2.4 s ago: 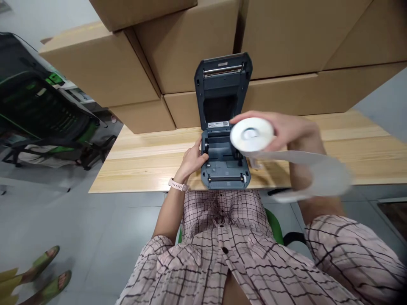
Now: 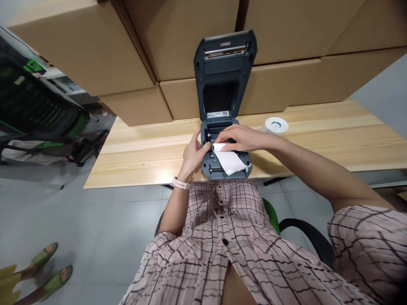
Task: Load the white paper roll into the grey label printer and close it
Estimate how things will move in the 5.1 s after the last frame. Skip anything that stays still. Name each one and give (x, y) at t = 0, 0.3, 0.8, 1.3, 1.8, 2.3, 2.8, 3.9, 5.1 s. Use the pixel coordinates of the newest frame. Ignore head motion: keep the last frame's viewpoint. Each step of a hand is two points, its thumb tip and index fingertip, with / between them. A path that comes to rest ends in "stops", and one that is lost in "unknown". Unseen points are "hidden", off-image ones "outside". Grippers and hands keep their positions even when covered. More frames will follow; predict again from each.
grey label printer: (223, 119) (223, 119) (223, 119) (223, 119) (223, 119) (223, 119) (223, 119) (223, 144) (226, 144)
left hand: (209, 143)/(201, 130) (211, 142)/(202, 130) (210, 143)/(203, 130) (210, 142)/(202, 129) (212, 143)/(203, 129) (215, 144)/(202, 130) (209, 164)/(197, 148) (218, 158)/(201, 139) (191, 162)/(195, 149)
right hand: (221, 150)/(217, 147) (223, 149)/(214, 147) (225, 158)/(215, 155) (220, 184)/(211, 167) (217, 189)/(215, 167) (224, 199)/(216, 172) outside/(241, 19) (246, 160)/(228, 153) (251, 159)/(239, 144)

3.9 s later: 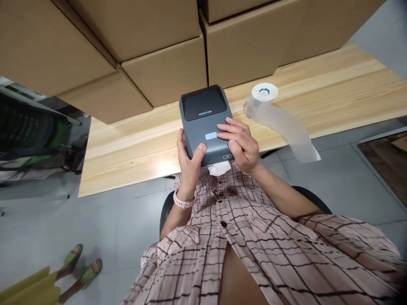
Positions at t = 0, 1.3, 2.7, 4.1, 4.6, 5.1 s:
grey label printer: (206, 127) (208, 127) (201, 95) stops
large white label roll: (263, 96) (263, 96) (263, 96) (262, 99) (208, 112) (206, 123)
small white paper roll: hidden hidden (216, 127) (235, 110) stops
left hand: (202, 143)/(182, 125) (172, 155)/(176, 139) (193, 129)/(181, 103) (193, 131)/(186, 108) (193, 131)/(177, 104) (191, 131)/(182, 106)
right hand: (231, 141)/(213, 136) (236, 139)/(222, 125) (217, 132)/(203, 131) (252, 113)/(250, 94) (213, 128)/(201, 107) (204, 135)/(201, 123)

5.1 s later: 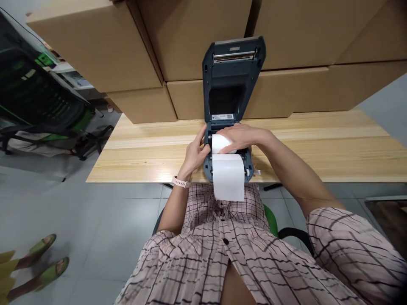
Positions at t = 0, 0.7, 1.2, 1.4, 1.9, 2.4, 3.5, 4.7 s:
grey label printer: (228, 119) (228, 119) (228, 119) (228, 119) (228, 119) (228, 119) (230, 122) (229, 147)
left hand: (210, 147)/(208, 124) (208, 146)/(210, 128) (210, 144)/(209, 129) (210, 144)/(209, 130) (209, 144)/(210, 130) (234, 164)/(242, 160) (224, 200)/(236, 191) (210, 174)/(199, 155)
right hand: (220, 153)/(218, 142) (215, 191)/(215, 165) (210, 192)/(210, 167) (213, 191)/(212, 169) (214, 192)/(212, 170) (214, 193)/(213, 176) (298, 53)/(256, 55) (253, 180)/(238, 166)

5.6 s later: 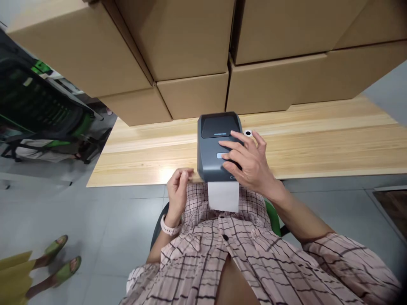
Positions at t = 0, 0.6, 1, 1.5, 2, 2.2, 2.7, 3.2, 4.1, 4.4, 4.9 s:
grey label printer: (220, 147) (222, 148) (224, 137) (220, 119) stops
large white label roll: (219, 142) (219, 142) (219, 142) (219, 142) (219, 141) (220, 143) (292, 138) (273, 138) stops
small white paper roll: (248, 134) (248, 134) (248, 134) (248, 134) (248, 134) (248, 134) (248, 134) (248, 134) (221, 149) (216, 149) (215, 149)
left hand: (186, 171)/(194, 172) (198, 171)/(195, 151) (181, 136)/(190, 121) (204, 147)/(200, 132) (202, 148)/(204, 140) (202, 148)/(204, 139) (202, 148)/(205, 139) (202, 148)/(204, 139) (203, 148)/(205, 138) (202, 148)/(205, 138) (205, 146)/(203, 134)
right hand: (224, 162)/(222, 163) (251, 172)/(247, 148) (252, 134)/(253, 92) (234, 54)/(249, 27) (212, 150)/(207, 132) (213, 152)/(204, 130) (286, 145)/(289, 114) (282, 123)/(273, 117) (218, 153)/(221, 153) (216, 152)/(211, 150) (216, 159)/(210, 146)

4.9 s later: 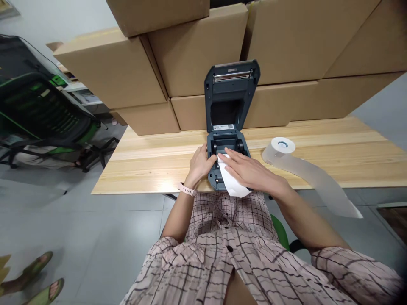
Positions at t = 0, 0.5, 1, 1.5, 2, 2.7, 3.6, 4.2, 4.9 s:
grey label printer: (229, 130) (229, 130) (229, 130) (229, 130) (229, 130) hidden (231, 156) (232, 156) (236, 150)
left hand: (214, 155)/(211, 144) (215, 155)/(213, 142) (216, 154)/(215, 142) (218, 152)/(215, 140) (220, 152)/(215, 141) (202, 169)/(197, 158) (210, 187)/(214, 192) (236, 197)/(234, 215) (200, 152)/(207, 136)
right hand: (226, 168)/(218, 155) (226, 177)/(219, 169) (224, 184)/(217, 174) (228, 185)/(221, 176) (229, 186)/(221, 177) unknown

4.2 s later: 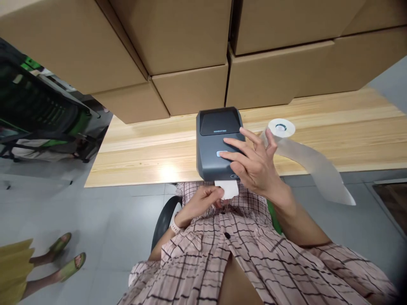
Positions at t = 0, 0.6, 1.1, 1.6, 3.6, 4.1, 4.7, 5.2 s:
grey label printer: (220, 144) (223, 137) (218, 112) stops
large white label roll: (280, 131) (280, 131) (280, 131) (280, 131) hidden (218, 136) stops
small white paper roll: (219, 146) (219, 146) (219, 146) (239, 154) hidden hidden (249, 131) (249, 131)
left hand: (225, 187)/(224, 203) (181, 143)/(191, 122) (210, 142)/(195, 118) (205, 139)/(191, 116) (203, 142)/(200, 124) (202, 141)/(198, 127) stops
right hand: (230, 161)/(218, 157) (260, 144)/(259, 109) (224, 123)/(214, 114) (238, 163)/(227, 154) unknown

